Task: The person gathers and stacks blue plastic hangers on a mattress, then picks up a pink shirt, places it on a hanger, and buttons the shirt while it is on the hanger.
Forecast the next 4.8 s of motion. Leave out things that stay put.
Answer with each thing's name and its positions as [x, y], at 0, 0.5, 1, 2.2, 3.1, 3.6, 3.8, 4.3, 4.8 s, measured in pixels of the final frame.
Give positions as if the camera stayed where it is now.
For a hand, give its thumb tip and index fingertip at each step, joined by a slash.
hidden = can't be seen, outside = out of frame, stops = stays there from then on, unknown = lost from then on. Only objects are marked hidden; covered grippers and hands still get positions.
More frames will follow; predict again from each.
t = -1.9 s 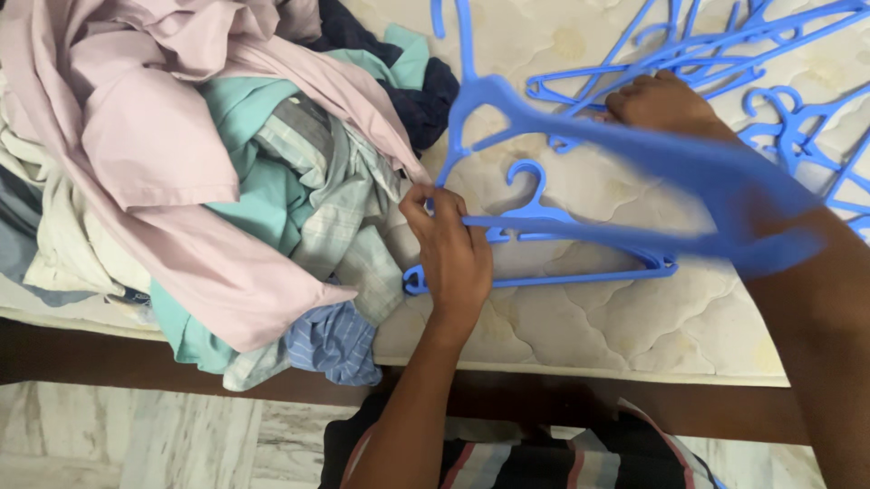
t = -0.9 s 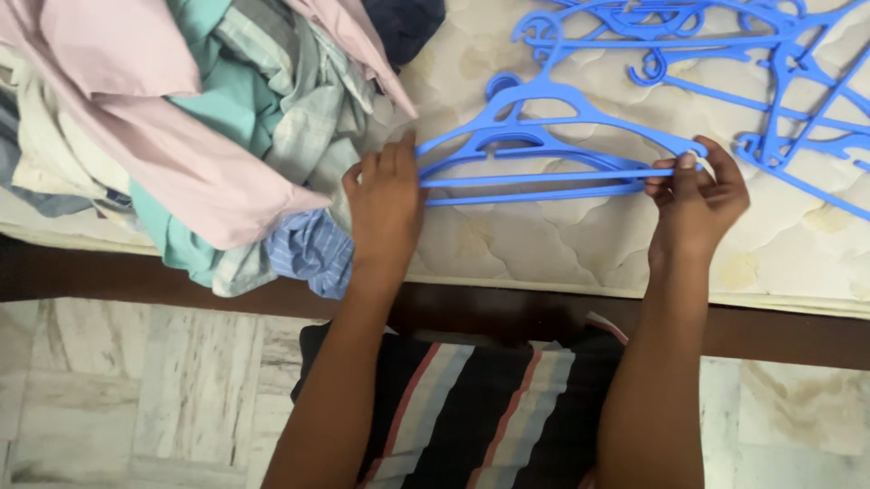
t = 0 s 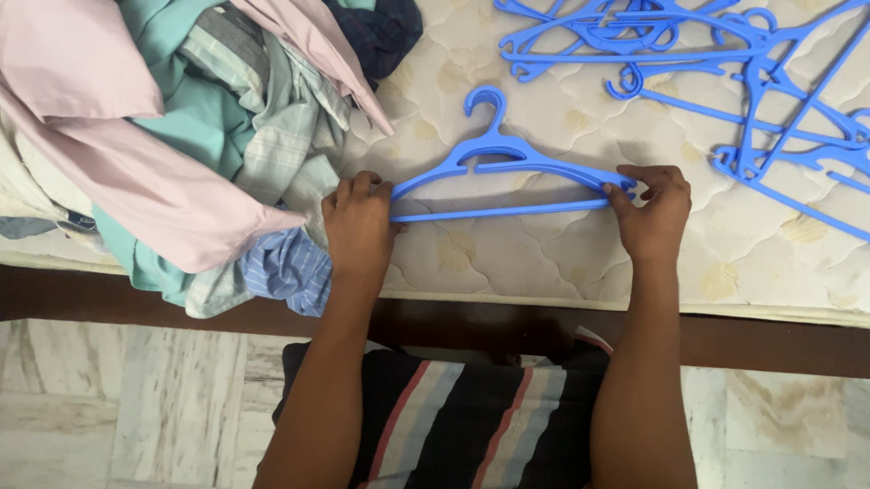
blue plastic hanger: [632, 34] [632, 34] [632, 34] [509, 168] [491, 183] [491, 183] [497, 179] [511, 175] [524, 174]
left hand: [400, 231]/[390, 189] [399, 231]/[390, 192] [427, 218]/[396, 157] [452, 236]/[430, 149] [421, 236]/[426, 159] [415, 213]/[443, 153] [419, 211]/[451, 146] [426, 209]/[462, 144] [541, 251]/[567, 203]
right hand: [606, 189]/[622, 168] [606, 191]/[618, 169] [647, 144]/[653, 137] [466, 229]/[463, 220] [511, 240]/[506, 188] [570, 226]/[567, 166] [570, 227]/[571, 170] [577, 229]/[576, 169] [757, 250]/[749, 267]

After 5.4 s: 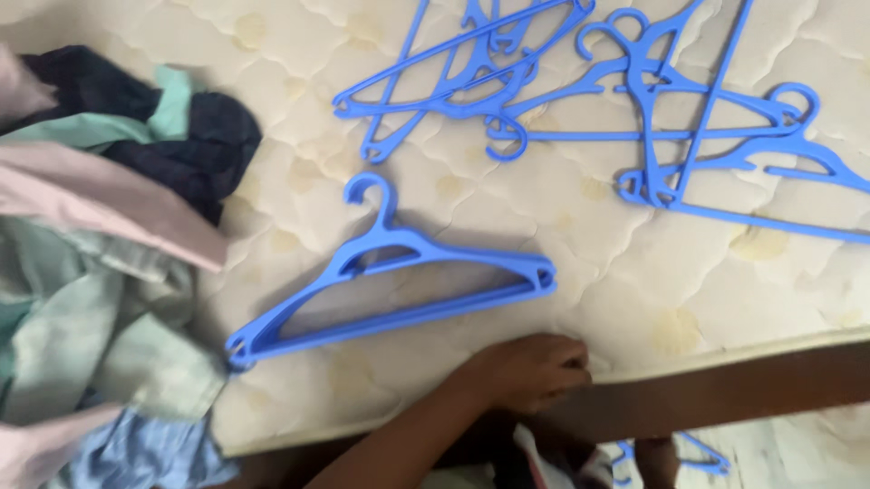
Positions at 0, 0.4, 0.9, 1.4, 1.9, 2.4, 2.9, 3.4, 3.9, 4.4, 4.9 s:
blue plastic hanger: [666, 454] hidden hidden hidden [250, 359] [276, 263] [391, 259] [392, 280] [392, 280] [395, 282] [394, 301]
left hand: [562, 399]/[582, 387] [542, 384]/[549, 381] [557, 393]/[558, 393] [609, 388]/[627, 346] [237, 282]/[283, 230] [271, 262]/[269, 226] [317, 311]/[275, 249] [323, 350]/[307, 297] [324, 354]/[309, 302] [325, 355]/[311, 301] [347, 282]/[326, 233]
right hand: [673, 415]/[660, 427] [630, 370]/[623, 377] [696, 355]/[689, 358] outside/[859, 267] [373, 400]/[374, 388] [478, 270]/[472, 249] [568, 232]/[578, 211] [537, 247]/[552, 232] [533, 253]/[537, 229] [533, 257]/[539, 233] [603, 219]/[614, 209]

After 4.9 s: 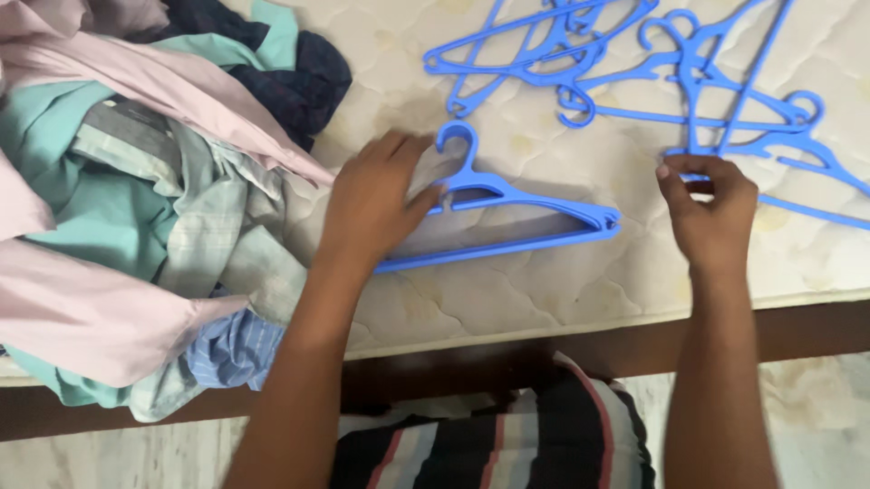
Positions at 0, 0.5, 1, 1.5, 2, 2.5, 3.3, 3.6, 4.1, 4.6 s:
blue plastic hanger: [546, 48] [566, 35] [566, 13] [545, 138] [522, 181] [509, 177] [497, 195] [496, 197] stops
left hand: [442, 195]/[431, 148] [518, 77]/[527, 62] [532, 15]/outside [397, 161]/[413, 139] [452, 252]/[437, 187] [458, 249]/[448, 181] [447, 257]/[428, 173] [444, 261]/[427, 177] [443, 266]/[426, 179] [437, 264]/[427, 181]
right hand: [661, 176]/[671, 170] [609, 201]/[625, 168] [611, 198]/[627, 167] [705, 131]/[677, 136] [672, 181]/[694, 154] [664, 181]/[680, 161] [613, 202]/[630, 183] [613, 203]/[627, 182] [608, 205]/[622, 183] [606, 206]/[618, 184]

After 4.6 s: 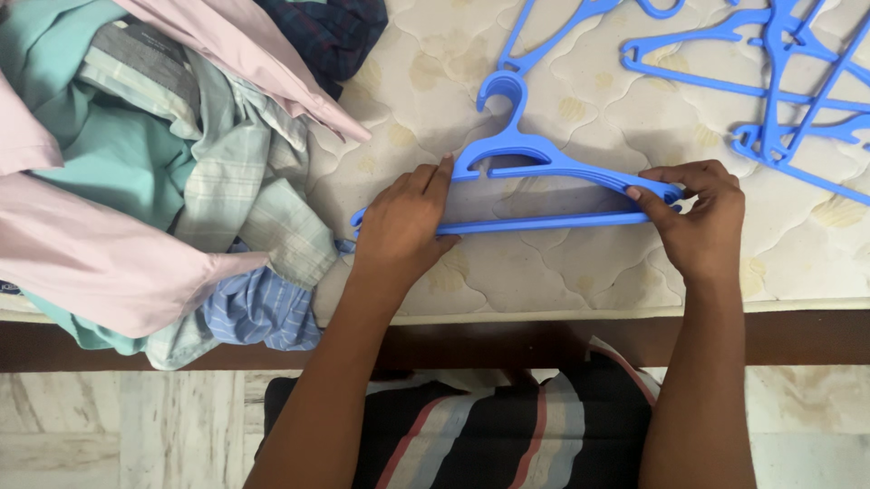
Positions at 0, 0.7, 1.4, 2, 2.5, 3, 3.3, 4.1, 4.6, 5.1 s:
blue plastic hanger: [551, 18] [551, 18] outside outside [504, 183] [499, 184] [509, 181] stops
blue plastic hanger: [802, 57] [802, 57] [802, 57] [802, 57] [802, 57] [802, 57] [802, 57] [802, 57] [788, 51] [794, 21]
left hand: [452, 245]/[448, 157] [538, 119]/[539, 75] outside [585, 180]/[603, 124] [490, 231]/[502, 199] [495, 237]/[499, 228] [500, 237]/[501, 235] [497, 239]/[501, 233] [512, 235]/[510, 202] [530, 228]/[524, 192]
right hand: [631, 195]/[647, 172] [718, 145]/[718, 140] [686, 144]/[683, 138] [610, 51]/[594, 35] [583, 192]/[567, 180] [576, 172]/[578, 160] [583, 170]/[590, 157] [592, 175]/[595, 153] [706, 167]/[738, 142] [703, 106]/[712, 110]

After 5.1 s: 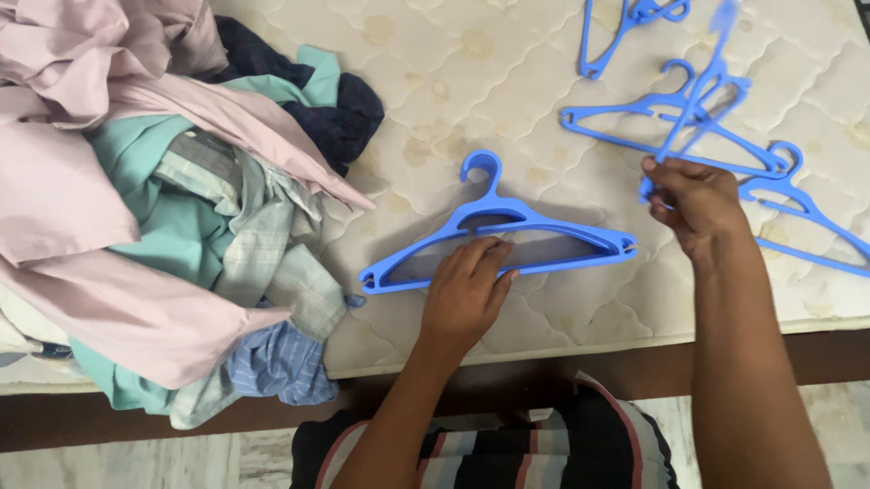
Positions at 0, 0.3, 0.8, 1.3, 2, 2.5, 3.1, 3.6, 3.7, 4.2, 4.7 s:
blue plastic hanger: [700, 102] [647, 128] [546, 199] [508, 216] [490, 246] [489, 246] [490, 248] [519, 247] [508, 252] [508, 252] hidden
blue plastic hanger: [775, 220] [775, 220] [775, 220] [775, 220] [775, 220] [775, 220] [775, 220] [768, 220] [764, 233] [722, 215] [503, 252]
left hand: [515, 275]/[507, 244] [506, 261]/[494, 215] [378, 224]/[395, 220] [392, 263]/[368, 226] [384, 314]/[366, 275] [384, 319]/[366, 276] [387, 316]/[367, 275] [496, 246]/[493, 204] [512, 248]/[518, 207] [542, 304]/[557, 263] [431, 302]/[443, 278]
right hand: [645, 165]/[654, 168] [514, 207]/[525, 213] [674, 196]/[686, 203] [650, 223]/[654, 209] [606, 248]/[619, 234] [603, 250]/[616, 233] [601, 248]/[614, 233] [725, 253]/[734, 229] [733, 255]/[733, 242] [702, 254]/[686, 240] [480, 285]/[472, 269]

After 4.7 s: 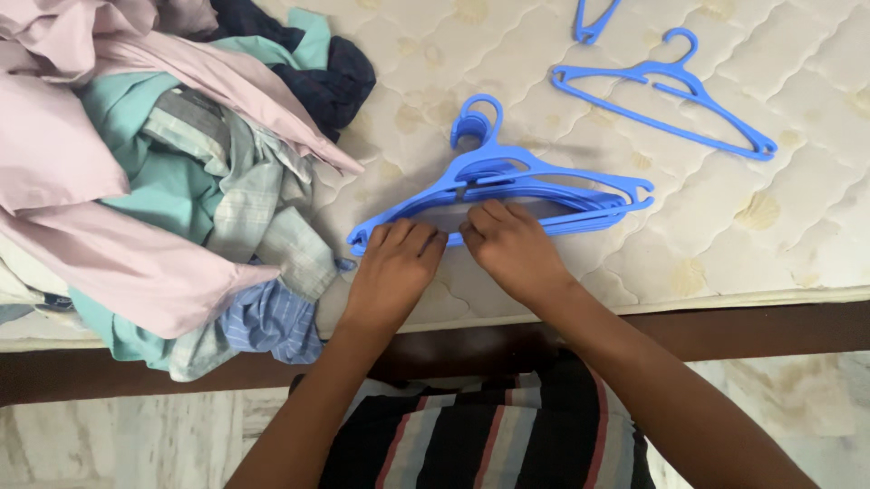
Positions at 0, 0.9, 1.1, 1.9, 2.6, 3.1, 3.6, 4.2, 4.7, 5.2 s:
blue plastic hanger: [496, 190] [478, 191] [506, 188] [506, 188] hidden hidden hidden hidden hidden hidden
blue plastic hanger: [666, 101] [666, 101] [658, 110] [562, 100] [476, 199] [477, 196] [477, 188] [477, 188] [477, 188] hidden
blue plastic hanger: [595, 18] [595, 18] [595, 18] [595, 18] [595, 18] [595, 18] [595, 18] outside [393, 132] [442, 169]
left hand: [430, 259]/[441, 236] [430, 257]/[435, 233] [438, 232]/[442, 205] [530, 139]/[553, 118] [451, 256]/[460, 240] [451, 254]/[459, 241] [470, 248]/[476, 213] [484, 240]/[490, 204] [443, 229]/[455, 192] [455, 249]/[462, 234]
right hand: [478, 246]/[471, 230] [521, 207]/[520, 184] [635, 153]/[639, 130] [597, 161]/[590, 153] [515, 241]/[506, 228] [520, 240]/[506, 226] [565, 85]/[576, 63] [548, 78]/[562, 73] [560, 232]/[557, 221] [595, 232]/[592, 221]

